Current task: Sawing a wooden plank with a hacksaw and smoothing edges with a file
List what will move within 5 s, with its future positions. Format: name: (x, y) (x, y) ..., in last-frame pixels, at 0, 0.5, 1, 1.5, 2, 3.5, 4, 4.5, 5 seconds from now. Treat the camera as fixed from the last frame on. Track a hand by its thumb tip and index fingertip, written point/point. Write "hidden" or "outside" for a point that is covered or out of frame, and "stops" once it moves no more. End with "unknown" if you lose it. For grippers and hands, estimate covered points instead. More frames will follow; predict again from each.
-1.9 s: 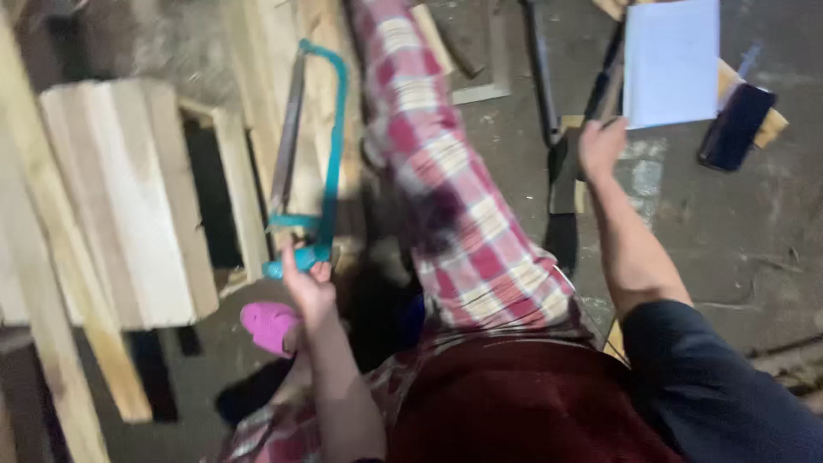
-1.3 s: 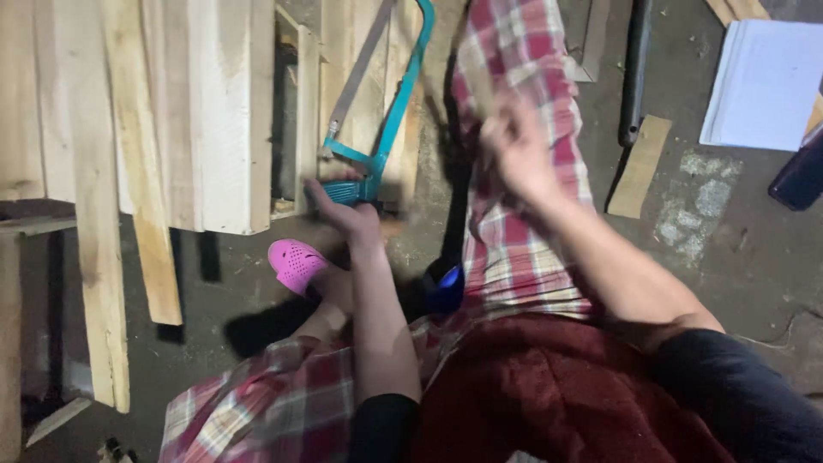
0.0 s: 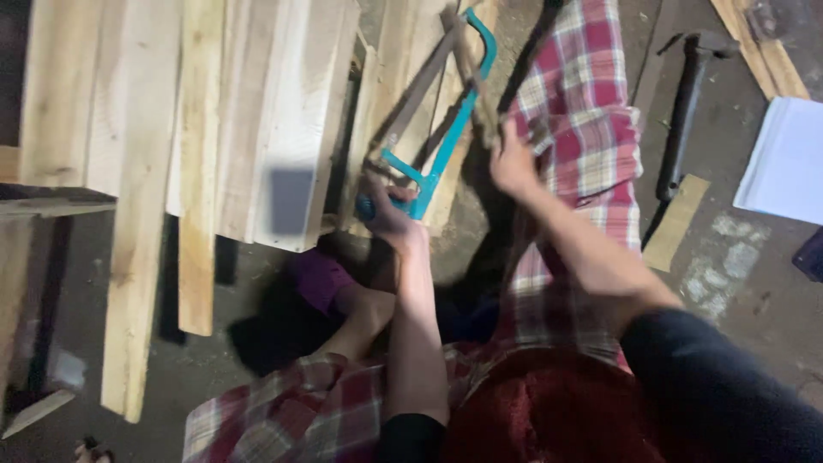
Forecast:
teal hacksaw: (428, 118) (436, 113) (434, 114) (438, 110) (430, 110) (413, 108) (417, 101) stops
long file with wooden handle: (476, 90) (436, 189) (485, 65) (458, 118) (453, 147) (456, 89) (467, 68) (437, 162) (473, 51)
left hand: (369, 172)/(396, 197) (371, 165)/(390, 186) (373, 163)/(404, 188) (378, 165)/(407, 197) (371, 162)/(398, 186) (358, 154)/(389, 182) (358, 154)/(388, 176) (362, 158)/(391, 181) (357, 152)/(383, 175)
right hand: (496, 142)/(501, 124) (473, 259)/(475, 245) (494, 116)/(495, 98) (483, 182)/(482, 169) (472, 215)/(473, 190) (466, 132)/(466, 121) (482, 126)/(486, 103) (464, 236)/(469, 218) (491, 112)/(495, 88)

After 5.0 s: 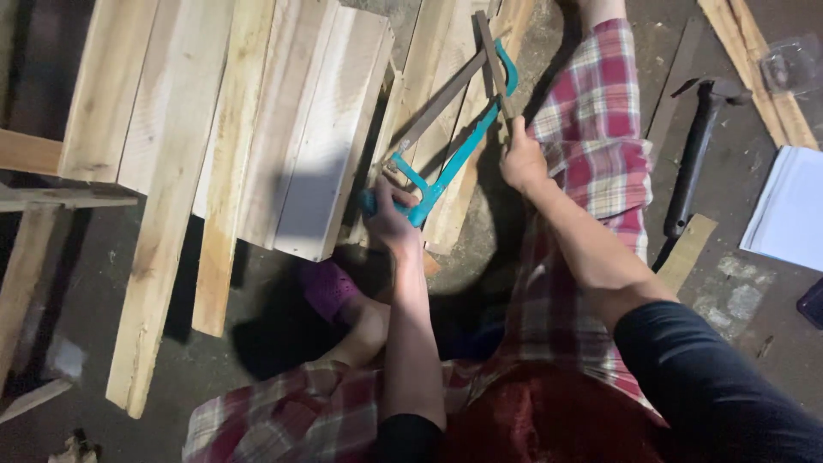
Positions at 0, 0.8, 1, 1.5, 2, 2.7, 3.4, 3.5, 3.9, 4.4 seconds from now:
teal hacksaw: (446, 135) (438, 139) (440, 139) (445, 140) (467, 151) (453, 172) (444, 155) (442, 154) (434, 138) (431, 113)
long file with wooden handle: (499, 87) (492, 83) (473, 135) (491, 104) (539, 121) (510, 158) (511, 159) (512, 161) (496, 170) (477, 160)
left hand: (380, 176)/(403, 201) (379, 185)/(401, 210) (380, 182)/(406, 205) (377, 188)/(397, 210) (446, 192)/(446, 229) (482, 256)/(452, 239) (456, 247)/(434, 232) (446, 240)/(412, 228) (419, 205)/(413, 212) (402, 185)/(403, 192)
right hand: (508, 147)/(515, 126) (503, 143)/(508, 124) (477, 192)/(487, 167) (499, 166)/(507, 148) (531, 171)/(533, 170) (511, 181)/(510, 190) (510, 190)/(517, 190) (515, 188)/(519, 188) (514, 216)/(516, 203) (501, 205)/(502, 190)

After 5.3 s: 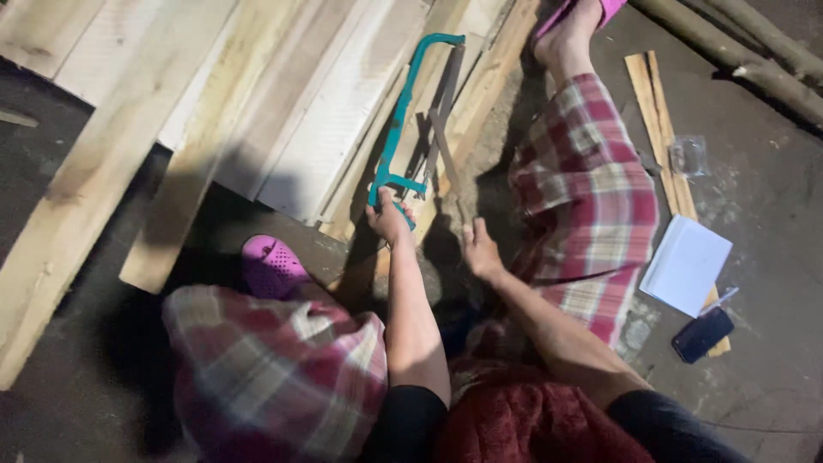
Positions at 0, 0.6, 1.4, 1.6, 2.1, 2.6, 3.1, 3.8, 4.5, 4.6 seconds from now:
teal hacksaw: (417, 125) (405, 127) (402, 123) (394, 122) (396, 122) (400, 123) (403, 118) (404, 120) (404, 120) (397, 121)
long file with wooden handle: (451, 177) (446, 143) (463, 88) (433, 151) (455, 120) (438, 164) (458, 108) (446, 182) (445, 155) (438, 187)
right hand: (467, 229)/(470, 225) (465, 185)/(469, 189) (463, 118)/(468, 123) (452, 190)/(458, 195) (465, 151)/(472, 150) (460, 214)/(463, 218) (471, 139)/(478, 143) (463, 224)/(469, 227) (456, 206)/(462, 209) (457, 233)/(462, 237)

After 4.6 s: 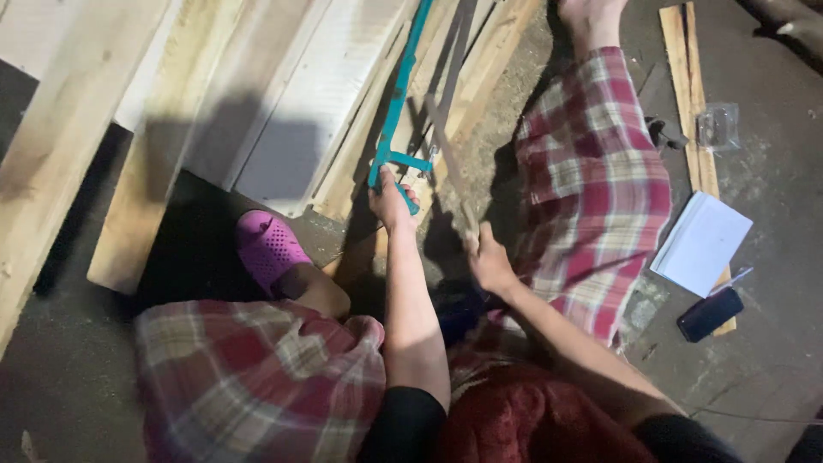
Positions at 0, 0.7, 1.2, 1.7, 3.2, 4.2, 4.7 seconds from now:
teal hacksaw: (417, 93) (420, 91) (422, 94) (418, 95) (429, 87) (434, 86) (436, 85)
long file with wooden handle: (455, 177) (494, 79) (481, 136) (486, 88) (495, 114) (490, 126) (512, 65)
left hand: (381, 167)/(386, 178) (376, 161)/(379, 172) (383, 164)/(387, 175) (379, 160)/(383, 172) (390, 158)/(392, 169) (393, 158)/(395, 169) (388, 150)/(392, 163)
right hand: (470, 235)/(475, 237) (496, 120)/(502, 125) (490, 190)/(497, 190) (485, 134)/(491, 142) (500, 172)/(507, 173) (497, 184)/(504, 185) (512, 104)/(519, 111)

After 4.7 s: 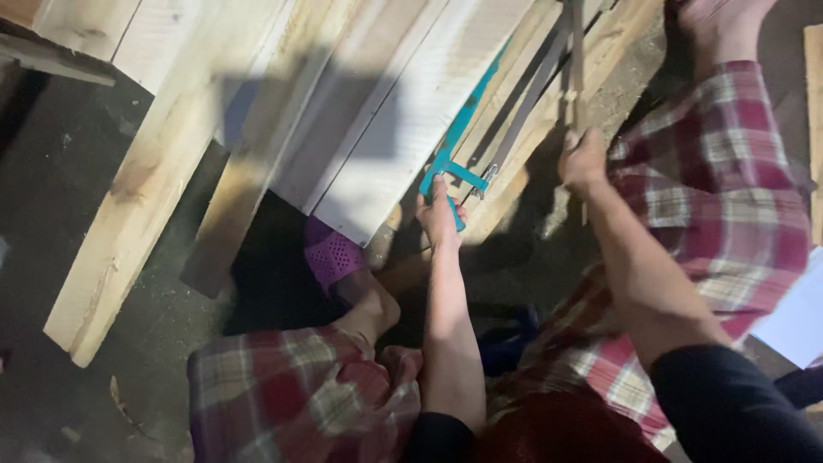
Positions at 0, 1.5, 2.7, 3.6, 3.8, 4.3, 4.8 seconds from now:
teal hacksaw: (491, 113) (492, 117) (501, 115) (521, 128) (523, 132) (578, 180) (668, 219)
long file with wooden handle: (576, 90) (521, 199) (552, 146) (576, 175) (597, 201) (572, 197) (586, 199)
left hand: (435, 177)/(439, 189) (442, 188)/(443, 197) (444, 185)/(444, 195) (452, 188)/(447, 197) (460, 182)/(447, 185) (527, 236)/(475, 204) (623, 254)/(601, 232)
right hand: (572, 132)/(579, 139) (530, 262)/(536, 265) (551, 208)/(561, 208) (565, 223)/(566, 225) (570, 229)/(574, 226) (556, 218)/(559, 213) (551, 238)/(551, 222)

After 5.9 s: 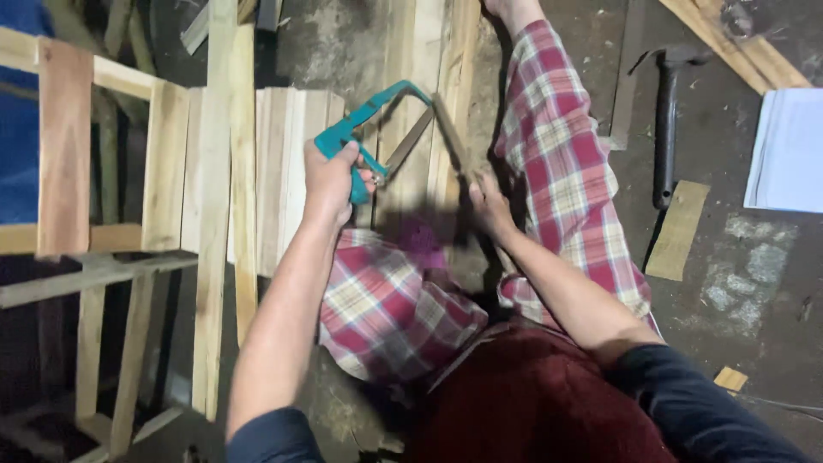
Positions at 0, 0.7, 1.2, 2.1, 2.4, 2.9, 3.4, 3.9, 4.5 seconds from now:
teal hacksaw: (373, 135) (335, 125) (337, 120) (335, 124) (334, 114) (336, 134) (327, 117) (331, 134) (324, 126)
long file with wooden handle: (463, 161) (450, 171) (408, 188) (422, 195) (441, 168) (401, 208) (449, 162) (415, 205) (440, 154)
left hand: (351, 143)/(339, 144) (314, 121)/(300, 117) (306, 123)/(295, 119) (305, 127)/(295, 122) (301, 119)/(290, 115) (302, 134)/(295, 134) (298, 120)/(287, 120) (299, 135)/(291, 138) (295, 126)/(288, 131)
right hand: (467, 182)/(478, 171) (455, 182)/(459, 176) (416, 196)/(423, 187) (426, 199)/(426, 199) (442, 177)/(448, 176) (418, 233)/(411, 232) (451, 171)/(457, 173) (435, 230)/(430, 236) (442, 162)/(445, 167)

